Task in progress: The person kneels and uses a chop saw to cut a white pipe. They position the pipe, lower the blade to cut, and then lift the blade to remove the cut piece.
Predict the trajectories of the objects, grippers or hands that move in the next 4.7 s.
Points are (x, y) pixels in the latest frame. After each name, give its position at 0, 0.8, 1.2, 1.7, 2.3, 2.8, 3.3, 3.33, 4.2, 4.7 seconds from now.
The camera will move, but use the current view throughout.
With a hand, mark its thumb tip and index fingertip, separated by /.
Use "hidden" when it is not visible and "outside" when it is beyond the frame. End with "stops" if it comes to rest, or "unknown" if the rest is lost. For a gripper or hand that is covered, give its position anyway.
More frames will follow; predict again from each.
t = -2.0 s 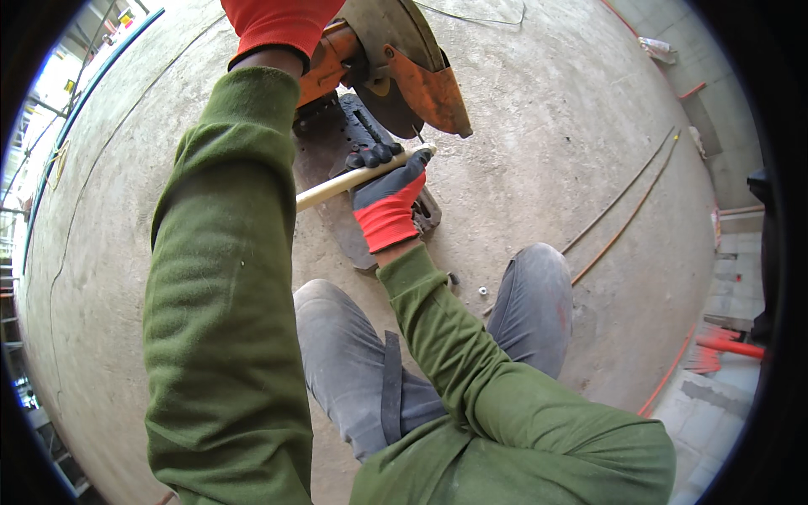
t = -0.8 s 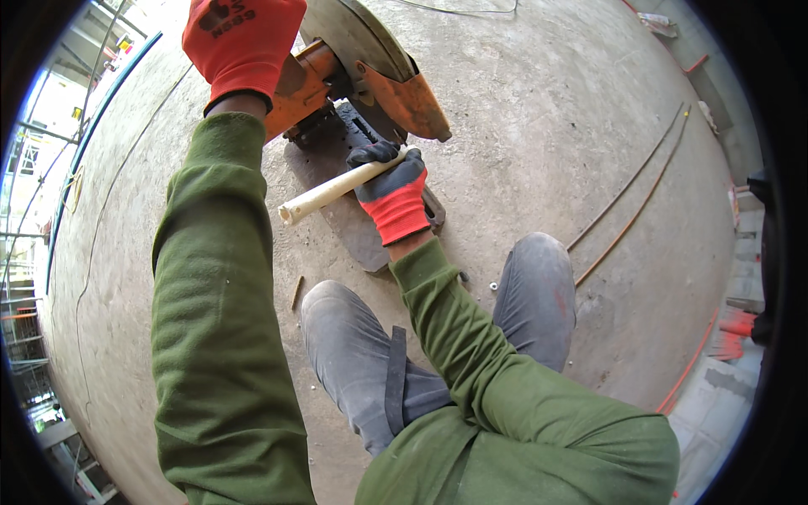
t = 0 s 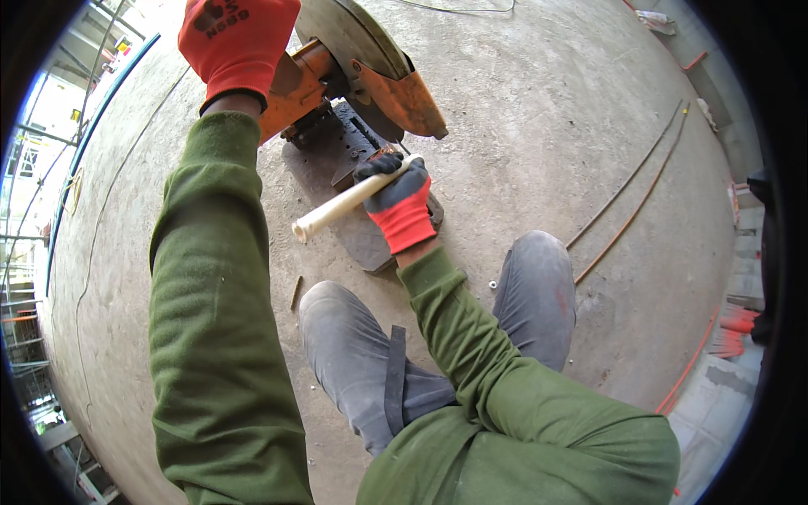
white plastic pipe: (357, 194) (409, 222) (434, 206) (433, 188) (431, 179) (393, 200) (388, 183) (388, 183) (403, 173) (402, 179)
left hand: outside (235, 26)/(205, 20) (398, 213)/(392, 212) (377, 199)/(378, 193) (411, 181)/(404, 180) (380, 247)/(364, 223) (374, 232)/(361, 203) (374, 232)/(361, 202) (385, 229)/(382, 202) (394, 225)/(389, 204)
right hand: (410, 152)/(400, 163) (386, 208)/(391, 210) (406, 211)/(408, 196) (439, 196)/(444, 179) (430, 198)/(439, 192) (379, 227)/(383, 224) (371, 206)/(369, 209) (370, 205)/(369, 208) (387, 199)/(389, 201) (392, 200)/(393, 203)

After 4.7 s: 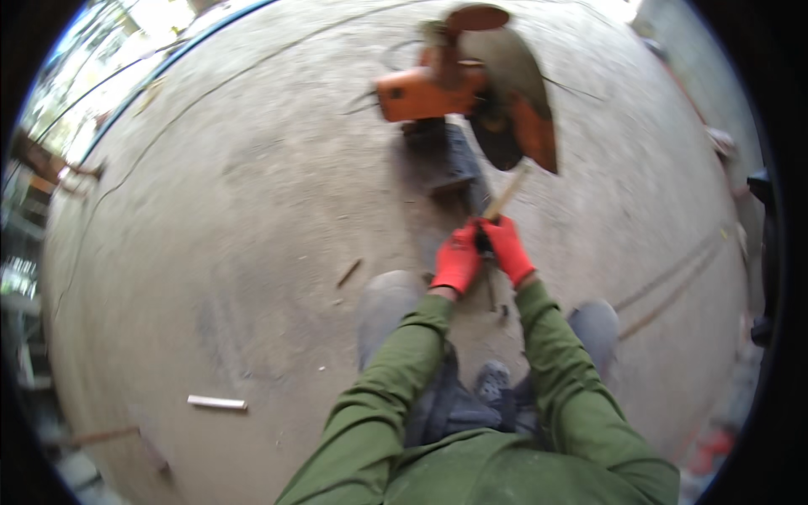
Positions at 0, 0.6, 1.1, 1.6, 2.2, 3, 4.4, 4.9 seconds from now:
white plastic pipe: (499, 207) (503, 223) (512, 226) (514, 242) (519, 249) (538, 228) (555, 178) (557, 177)
left hand: (478, 242)/(480, 223) (487, 266)/(488, 240) (491, 265)/(488, 239) (486, 261)/(497, 239) (499, 209)/(505, 225) (491, 195)/(493, 200) (497, 190)/(495, 186) (510, 234)/(510, 233)
right hand: (483, 220)/(481, 224) (486, 241)/(484, 242) (491, 246)/(489, 243) (508, 246)/(499, 246) (532, 238)/(514, 249) (589, 232)/(586, 242) (562, 168)/(556, 172) (563, 164)/(558, 171)

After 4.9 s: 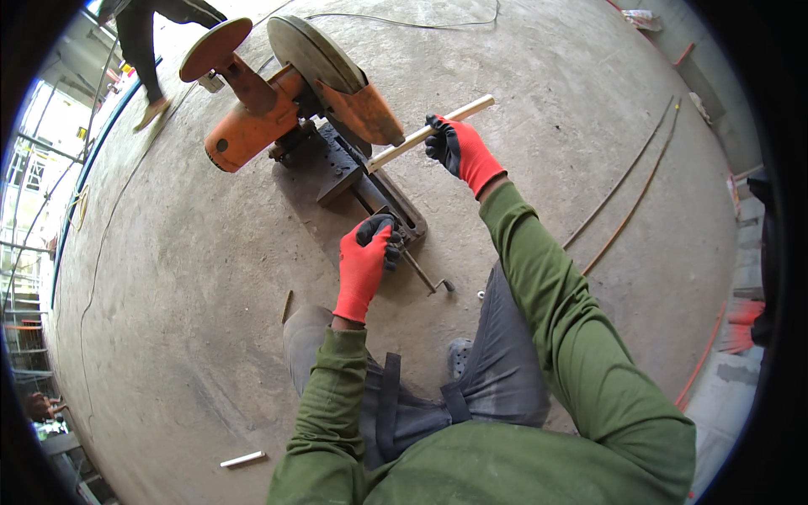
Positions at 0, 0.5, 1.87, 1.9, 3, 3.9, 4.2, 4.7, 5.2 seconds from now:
left hand: (388, 223)/(393, 219) (389, 225)/(392, 220) (388, 235)/(388, 227) (388, 232)/(389, 225) (389, 225)/(391, 219) (379, 185)/(384, 183) (375, 175)/(378, 172) (378, 167)/(386, 166) (377, 163)/(392, 170)
right hand: (431, 113)/(430, 122) (432, 111)/(434, 120) (435, 116)/(434, 123) (435, 114)/(434, 121) (436, 117)/(442, 126) (440, 116)/(440, 122) (428, 117)/(431, 124) (424, 129)/(427, 130) (426, 124)/(428, 126)

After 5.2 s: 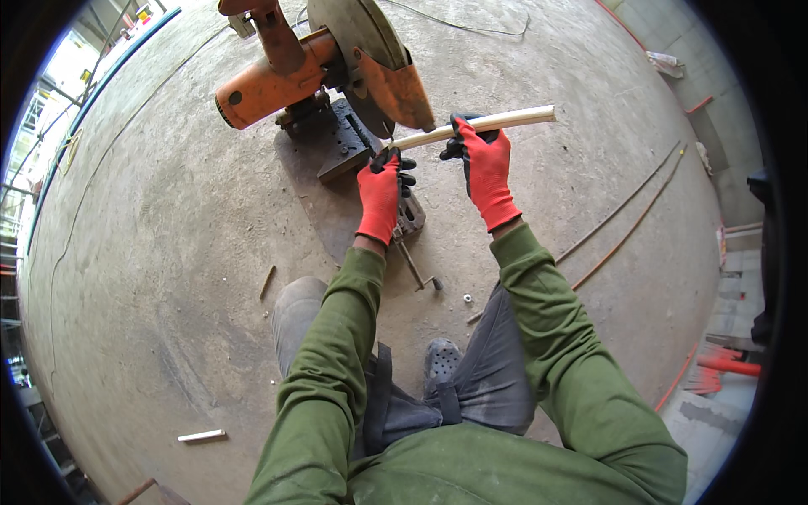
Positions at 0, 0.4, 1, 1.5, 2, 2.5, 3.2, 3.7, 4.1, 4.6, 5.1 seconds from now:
white plastic pipe: (470, 125) (467, 126) (464, 123) (463, 123) (459, 127) (448, 138) (442, 141) (444, 141) (441, 140) (437, 154) (440, 162)
left hand: (393, 147)/(406, 157) (398, 153)/(407, 156) (395, 149)/(399, 152) (401, 151)/(403, 154) (400, 147)/(401, 155) (407, 146)/(397, 157) (404, 143)/(395, 150) (407, 145)/(397, 154) (403, 137)/(392, 146) (411, 151)/(398, 155) (388, 170)/(387, 168)
right hand: (455, 118)/(456, 120) (459, 115)/(459, 119) (462, 110)/(464, 115) (466, 109)/(468, 116) (465, 111)/(466, 120) (460, 121)/(461, 133) (455, 124)/(453, 136) (457, 125)/(455, 137) (455, 125)/(451, 136) (450, 140)/(440, 151) (448, 148)/(436, 166)

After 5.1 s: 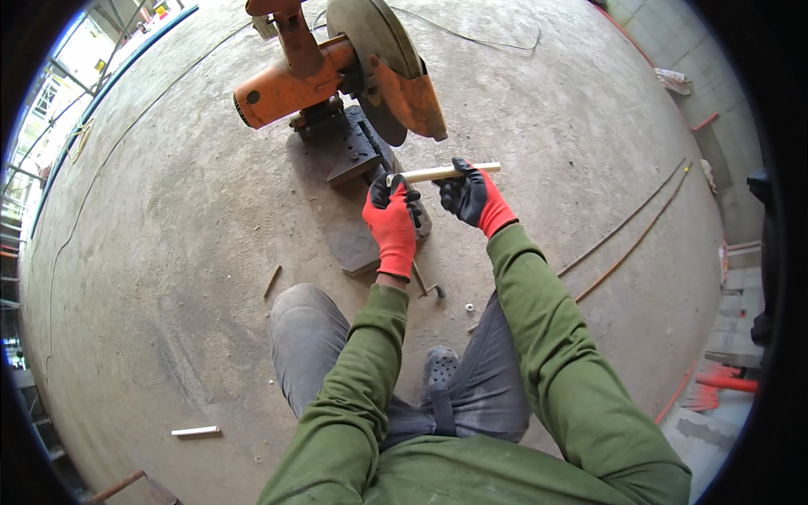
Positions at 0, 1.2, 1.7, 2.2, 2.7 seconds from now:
white plastic pipe: (444, 172) (420, 216) (413, 251) (420, 267) (420, 282)
left hand: (394, 178)/(393, 176) (328, 189)/(342, 194) (256, 44)/(227, 20) (268, 42)/(246, 40) (263, 34)/(236, 34)
right hand: (453, 158)/(440, 176) (416, 210)/(425, 225) (406, 244)/(416, 260) (388, 261)/(409, 267) (383, 286)/(405, 291)

